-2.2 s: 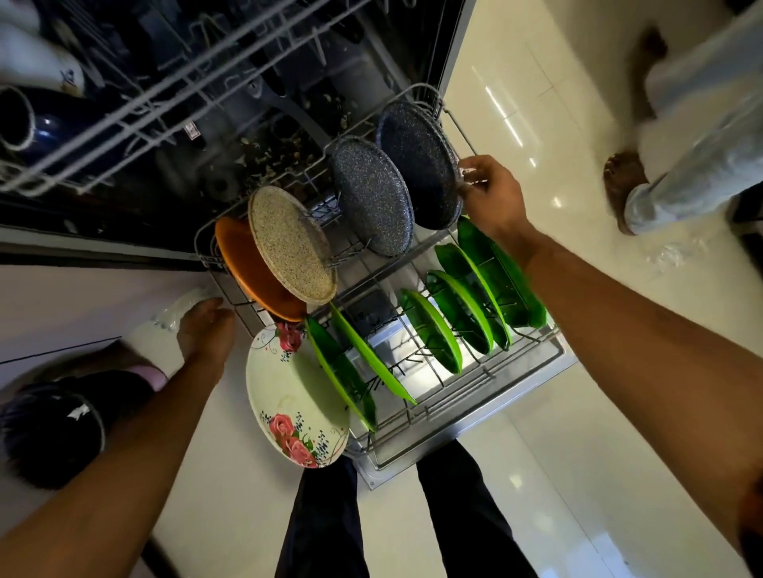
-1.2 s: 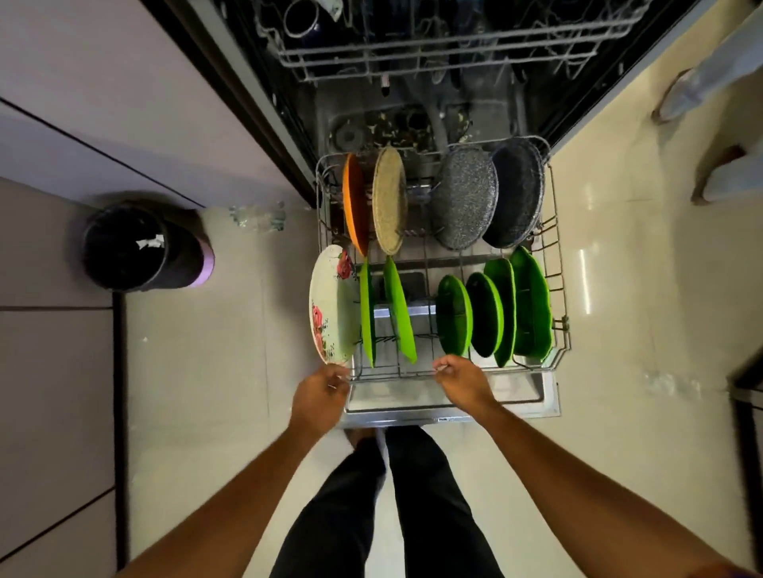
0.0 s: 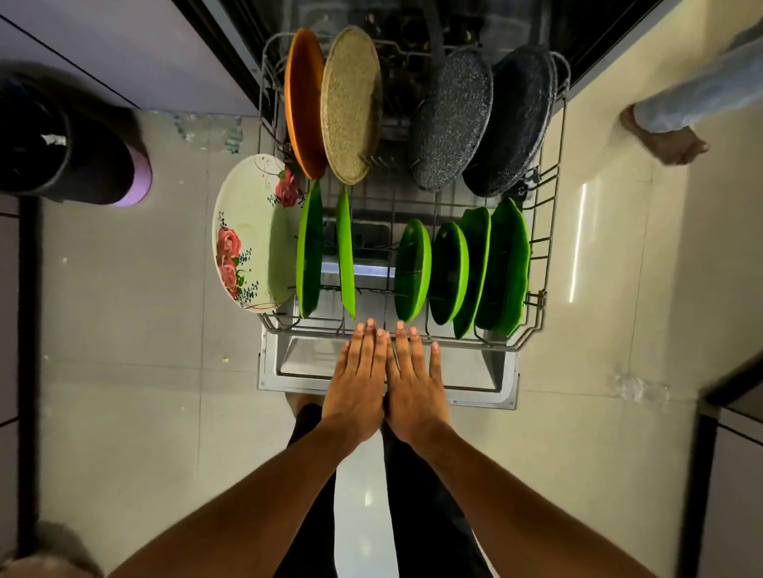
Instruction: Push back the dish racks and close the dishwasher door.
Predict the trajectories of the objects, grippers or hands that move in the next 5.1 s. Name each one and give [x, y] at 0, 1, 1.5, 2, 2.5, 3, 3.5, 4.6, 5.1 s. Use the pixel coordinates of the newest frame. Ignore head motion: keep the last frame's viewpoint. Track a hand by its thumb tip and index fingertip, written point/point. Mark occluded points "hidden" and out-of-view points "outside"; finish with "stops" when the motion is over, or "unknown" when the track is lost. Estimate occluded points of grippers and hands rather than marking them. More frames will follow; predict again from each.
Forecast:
lower dish rack with plates: [408, 203] [411, 97] [419, 60] [420, 40] [418, 34] [417, 32] [421, 23] stops
steel dishwasher door: [393, 310] [393, 310] [393, 310] [393, 310] [393, 310] [393, 310] [393, 310] [384, 308] [373, 339]
left hand: [389, 383]/[373, 329] [374, 243]/[383, 185] [377, 185]/[388, 114] [383, 125]/[393, 50] [382, 104]/[392, 21] [394, 106]/[395, 22] [368, 168]/[362, 124] [326, 397]/[328, 370] [324, 371]/[329, 366]
right hand: [375, 386]/[392, 334] [403, 246]/[402, 179] [408, 185]/[407, 109] [417, 132]/[415, 46] [416, 110]/[416, 19] [407, 111]/[414, 18] [413, 158]/[411, 111] [398, 404]/[386, 368] [393, 381]/[388, 368]

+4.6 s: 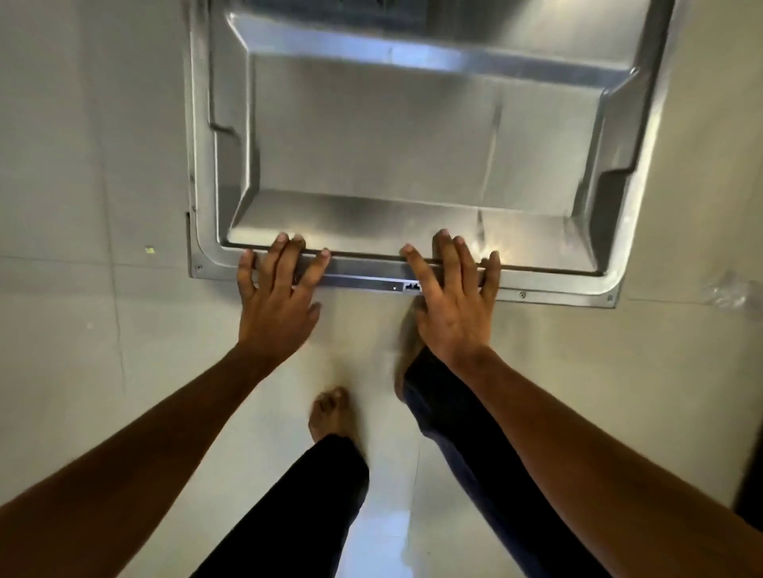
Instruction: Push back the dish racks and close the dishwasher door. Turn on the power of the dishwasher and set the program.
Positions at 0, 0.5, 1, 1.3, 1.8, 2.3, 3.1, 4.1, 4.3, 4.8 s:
steel dishwasher door: [423, 107] [407, 157] [436, 111] outside hidden hidden hidden hidden hidden hidden
left hand: [311, 299]/[314, 248] [307, 258]/[316, 243] [276, 279]/[295, 225] [140, 186]/outside unknown
right hand: [425, 309]/[413, 244] [419, 274]/[417, 244] [441, 304]/[447, 245] [583, 259]/outside unknown

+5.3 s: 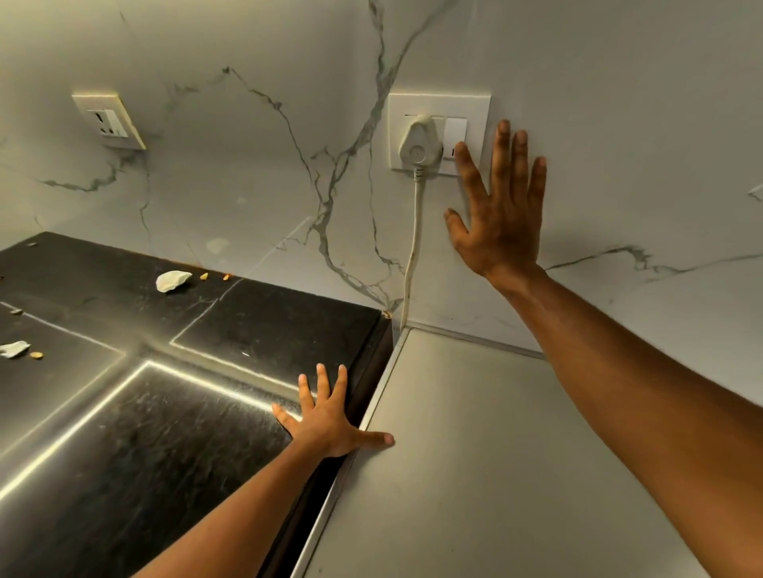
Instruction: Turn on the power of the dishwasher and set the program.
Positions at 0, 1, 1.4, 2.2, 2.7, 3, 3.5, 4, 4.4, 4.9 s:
left hand: [392, 441]/[340, 365] [392, 444]/[340, 366] [391, 442]/[339, 365] outside outside outside outside outside outside outside
right hand: [449, 205]/[469, 141] [445, 209]/[462, 149] [451, 238]/[458, 172] outside outside outside outside outside outside outside

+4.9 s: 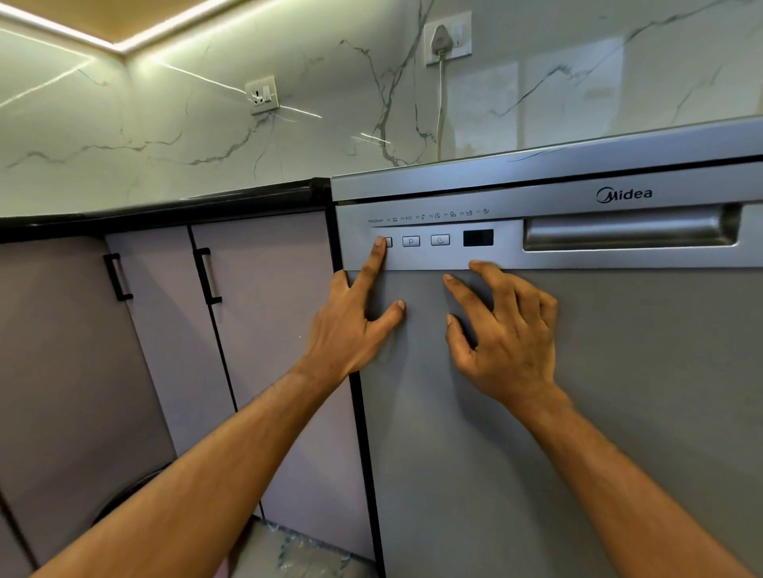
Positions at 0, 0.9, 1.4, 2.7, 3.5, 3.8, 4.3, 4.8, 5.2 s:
left hand: [405, 302]/[375, 237] [413, 306]/[359, 241] [411, 305]/[355, 243] [417, 305]/[386, 242] [415, 305]/[380, 246] [414, 308]/[381, 249] [409, 310]/[382, 255] [404, 320]/[381, 266] [375, 330]/[371, 277]
right hand: [458, 310]/[459, 273] [463, 315]/[459, 282] [464, 319]/[458, 284] [465, 319]/[458, 284] [465, 320]/[460, 286] [464, 320]/[459, 285] [465, 318]/[459, 285] [463, 319]/[455, 289] [467, 356]/[454, 307]

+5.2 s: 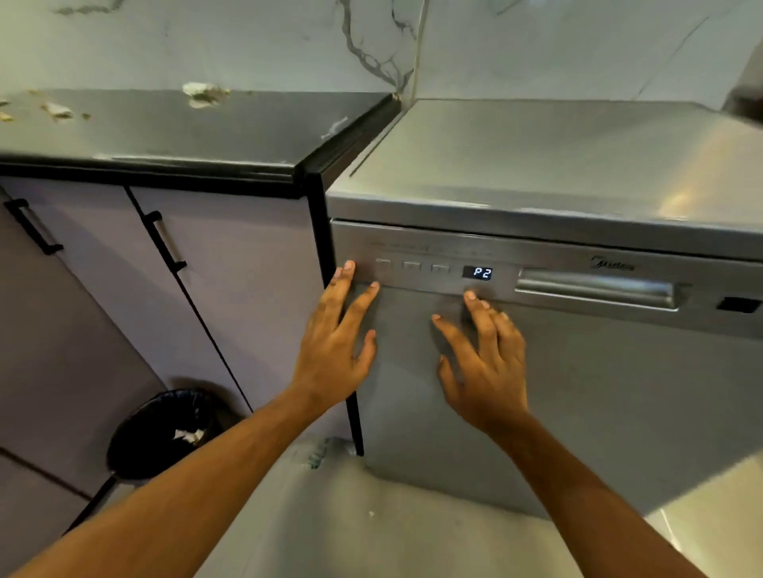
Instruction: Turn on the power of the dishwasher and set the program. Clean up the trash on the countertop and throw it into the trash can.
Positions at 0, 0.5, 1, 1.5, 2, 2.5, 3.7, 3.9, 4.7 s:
large crumpled white tissue: [198, 91] [198, 91] [198, 91] [198, 91] [198, 91] [198, 91] [203, 93] [175, 96] [80, 99]
tan nut shell: hidden [91, 115] [91, 115] [91, 115] [91, 115] hidden hidden hidden [66, 110]
left hand: [372, 330]/[368, 283] [342, 182]/[335, 153] [317, 171]/[327, 173] [188, 129]/[196, 129] [65, 120]/[71, 123] [6, 110]/outside [88, 102]/[84, 107] [83, 104]/[80, 108] [89, 101]/[75, 95]
right hand: [453, 354]/[446, 315] [495, 165]/[498, 133] [479, 164]/[481, 164] [312, 127]/[313, 124] [203, 114]/[198, 116] [60, 107]/[74, 107] [203, 81]/[226, 91] [172, 85]/[189, 94] [137, 95]/[132, 102]

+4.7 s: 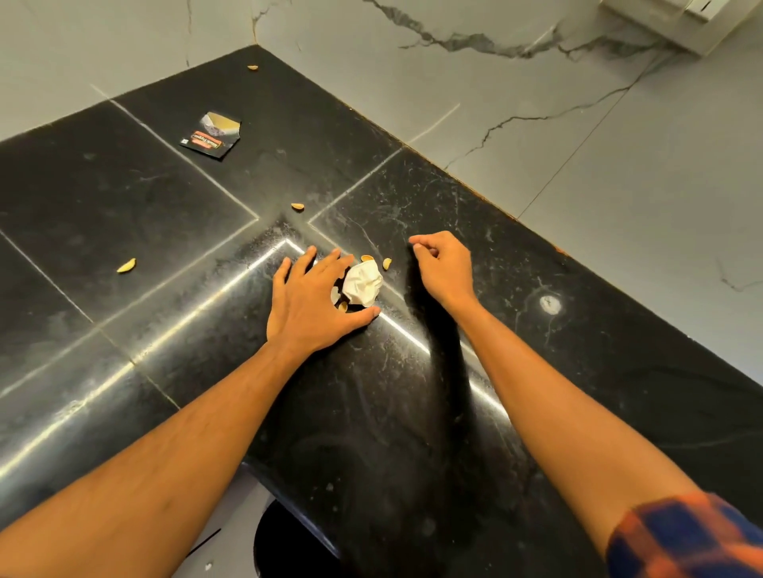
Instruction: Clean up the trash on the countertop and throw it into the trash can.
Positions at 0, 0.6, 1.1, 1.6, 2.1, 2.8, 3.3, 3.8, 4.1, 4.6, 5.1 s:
large crumpled white tissue: [362, 282] [347, 285] [354, 273] [354, 273] [357, 273] [319, 298] [333, 287] stops
small white paper scrap: [336, 294] [305, 298] [305, 298] [305, 298] [305, 298] [305, 298] [305, 298] [305, 298] [305, 298] hidden hidden
torn foil sachet: [212, 135] [212, 135] [212, 135] [212, 135] [212, 135] [212, 135] [215, 134] [275, 234] [269, 237] stops
pale green nut shell: [126, 266] [126, 266] [180, 272] [228, 278] [273, 283] hidden hidden hidden [361, 264] stops
tan nut shell: [297, 206] [297, 206] [297, 206] [297, 206] [297, 206] [297, 206] [286, 196] [320, 232] hidden hidden hidden
tan nut shell: [253, 67] [253, 67] [253, 67] [253, 67] [253, 67] [253, 67] [253, 67] [253, 67] [253, 67] [249, 66] [260, 106]
left hand: [378, 308]/[352, 255] [310, 259]/[278, 237] [170, 255]/[111, 240] [274, 277]/[283, 239] [257, 286]/[268, 271] [219, 212]/[223, 204] [218, 145]/[210, 119] [265, 217]/[275, 216] [219, 143]/[213, 123] [204, 131]/[183, 104] [203, 129]/[179, 103]
right hand: [420, 245]/[407, 246] [347, 240]/[343, 249] [329, 242]/[336, 245] [331, 239]/[341, 244] [338, 237]/[344, 241] [310, 242]/[305, 266] [284, 198]/[284, 201] [321, 231]/[321, 233] [309, 183]/[305, 176] [256, 88]/[249, 59] [266, 101]/[256, 102]

